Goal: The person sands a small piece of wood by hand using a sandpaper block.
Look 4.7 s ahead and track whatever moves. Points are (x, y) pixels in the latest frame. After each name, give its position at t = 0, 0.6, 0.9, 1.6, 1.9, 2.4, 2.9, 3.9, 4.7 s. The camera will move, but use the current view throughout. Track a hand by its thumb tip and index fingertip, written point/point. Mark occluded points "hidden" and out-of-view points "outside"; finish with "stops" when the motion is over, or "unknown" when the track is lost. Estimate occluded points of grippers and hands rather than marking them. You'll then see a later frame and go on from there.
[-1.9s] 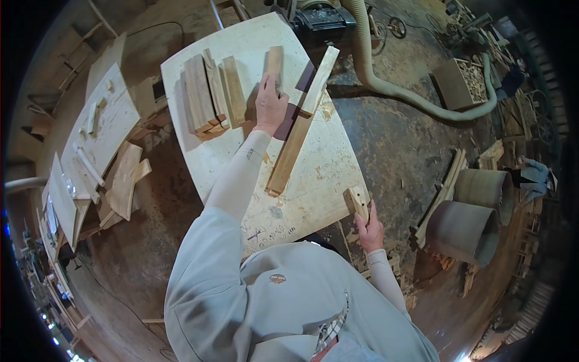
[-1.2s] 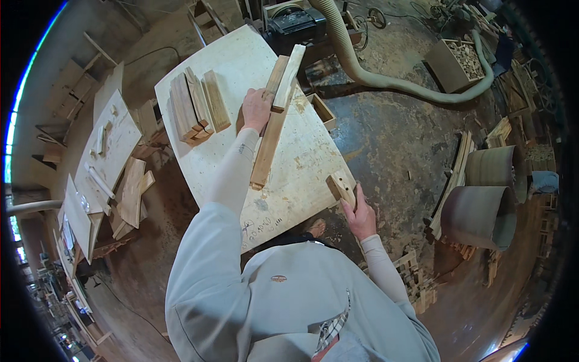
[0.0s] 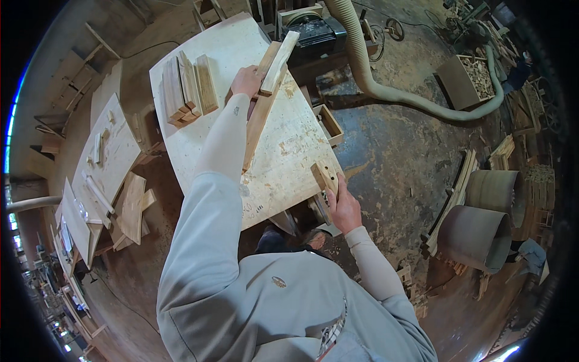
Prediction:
short wooden slat: (267, 62) (262, 59) (257, 61) (262, 74) (267, 67) (269, 62) (270, 55) (257, 57) (271, 59)
sliding plywood table with fence and handle: (251, 127) (249, 125) (241, 134) (244, 133) (245, 128) (249, 125) (251, 121) (245, 132) (246, 128)
left hand: (264, 72)/(258, 68) (261, 66)/(256, 65) (259, 70)/(253, 65) (256, 89)/(251, 85) (260, 81)/(255, 77) (262, 73)/(257, 70) (265, 64)/(261, 60) (254, 69)/(252, 61) (265, 67)/(263, 69)

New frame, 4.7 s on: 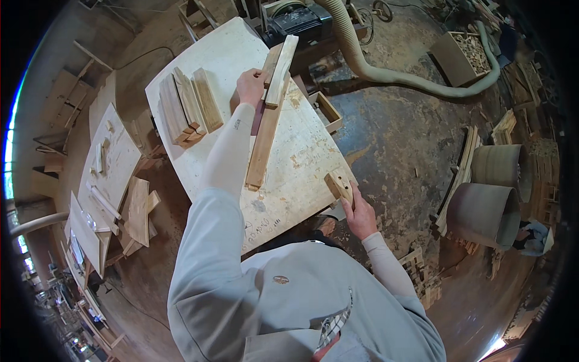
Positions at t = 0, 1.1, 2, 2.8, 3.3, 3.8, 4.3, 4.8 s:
short wooden slat: (271, 63) (267, 57) (269, 67) (274, 57) (272, 52) (269, 50) (275, 53) (266, 63)
left hand: (265, 72)/(263, 74) (267, 60)/(262, 61) (265, 73)/(259, 67) (269, 64)/(266, 67) (267, 57)/(264, 57) (266, 52)/(264, 53) (274, 58)/(268, 53) (259, 67)/(253, 63)

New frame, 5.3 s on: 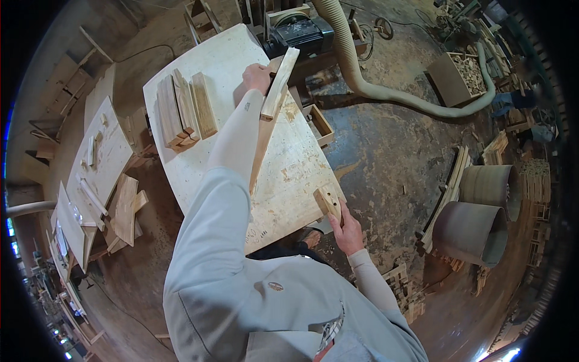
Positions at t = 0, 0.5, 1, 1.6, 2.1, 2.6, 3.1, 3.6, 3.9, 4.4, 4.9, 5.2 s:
short wooden slat: (275, 65) (276, 62) (278, 58) (275, 59) (278, 65) (278, 68) (284, 137) (361, 218) (404, 219) hidden hidden hidden
sliding plywood table with fence and handle: (249, 143) (248, 140) (246, 142) (250, 147) (246, 146) (242, 144) (251, 155) (288, 161) stops
left hand: (269, 68)/(266, 71) (271, 62)/(267, 67) (270, 60)/(269, 63) (273, 55)/(267, 58) (275, 69)/(271, 71) (276, 75)/(280, 67) (294, 144)/(289, 129) (358, 232)/(371, 209) (294, 164)/(287, 142) (255, 162)/(234, 149) (263, 157)/(242, 145) (254, 166)/(232, 155)
right hand: (332, 217)/(341, 199) (331, 217)/(340, 198) (333, 214)/(341, 195) (331, 210)/(340, 193) (335, 213)/(345, 196) (336, 217)/(346, 200) (338, 217)/(351, 201) (363, 224)/(363, 212) (402, 220)/(402, 216) (363, 266)/(366, 268) (515, 153)/(519, 149) (388, 204)/(388, 194)

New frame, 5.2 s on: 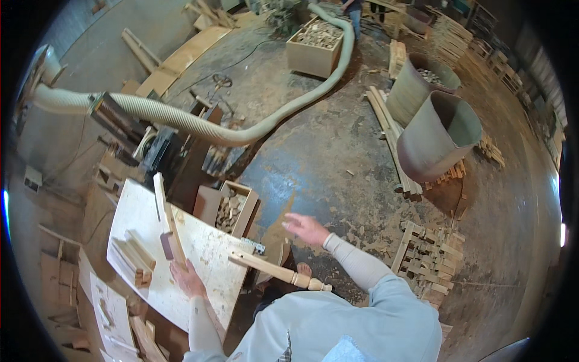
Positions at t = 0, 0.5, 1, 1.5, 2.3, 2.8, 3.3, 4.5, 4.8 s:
short wooden slat: (141, 249) (141, 249) (144, 221) (161, 206) (161, 200) (158, 200) (157, 201) (160, 206) (162, 200)
sliding plywood table with fence and handle: (177, 258) (161, 259) (161, 265) (163, 262) (169, 253) (175, 258) (175, 264) (163, 265) (163, 261)
left hand: (187, 261)/(173, 262) (160, 240)/(148, 237) (157, 235)/(148, 227) (168, 219)/(163, 211) (176, 206)/(166, 208) (174, 204)/(163, 207) (175, 201)/(164, 205) (161, 215)/(156, 208) (167, 210)/(163, 201)
right hand: (285, 227)/(287, 216) (258, 265)/(256, 246) (269, 267)/(267, 249) (269, 267)/(269, 250) (260, 265)/(264, 254) (259, 260)/(263, 250) (256, 257)/(262, 247) (261, 261)/(265, 251) (262, 263)/(266, 252)

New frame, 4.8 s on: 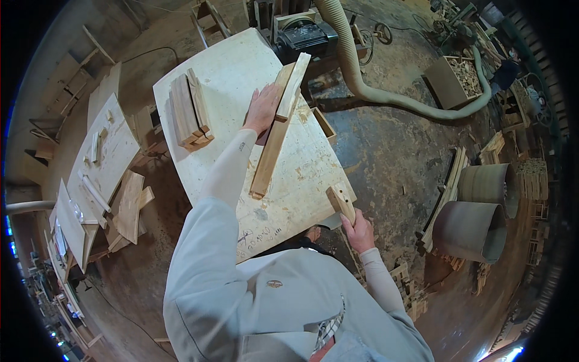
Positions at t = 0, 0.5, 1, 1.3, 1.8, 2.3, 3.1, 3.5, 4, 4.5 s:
short wooden slat: (281, 83) (283, 79) (283, 80) (283, 78) (280, 74) (281, 75) (277, 88) (278, 84) (281, 78) (281, 71)
left hand: (278, 97)/(278, 85) (280, 93)/(280, 81) (298, 99)/(282, 85) (297, 99)/(281, 84) (295, 92)/(282, 83) (296, 91)/(282, 81) (268, 93)/(261, 83) (273, 94)/(268, 89) (278, 84)/(271, 81) (279, 78)/(272, 74)

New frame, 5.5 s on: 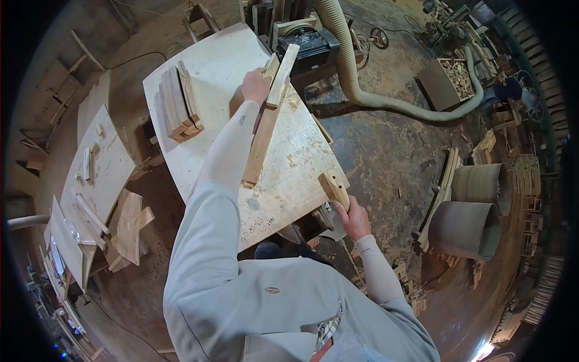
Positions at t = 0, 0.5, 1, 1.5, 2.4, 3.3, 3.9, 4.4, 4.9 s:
short wooden slat: (270, 70) (267, 77) (272, 69) (273, 63) (269, 64) (270, 73) (275, 65) (272, 59) (272, 57)
left hand: (265, 75)/(261, 72) (262, 84)/(258, 84) (268, 74)/(264, 76) (269, 67)/(264, 70) (269, 65)/(264, 65) (266, 77)/(263, 80) (269, 68)/(267, 72) (267, 62)/(263, 64) (268, 57)/(265, 59)

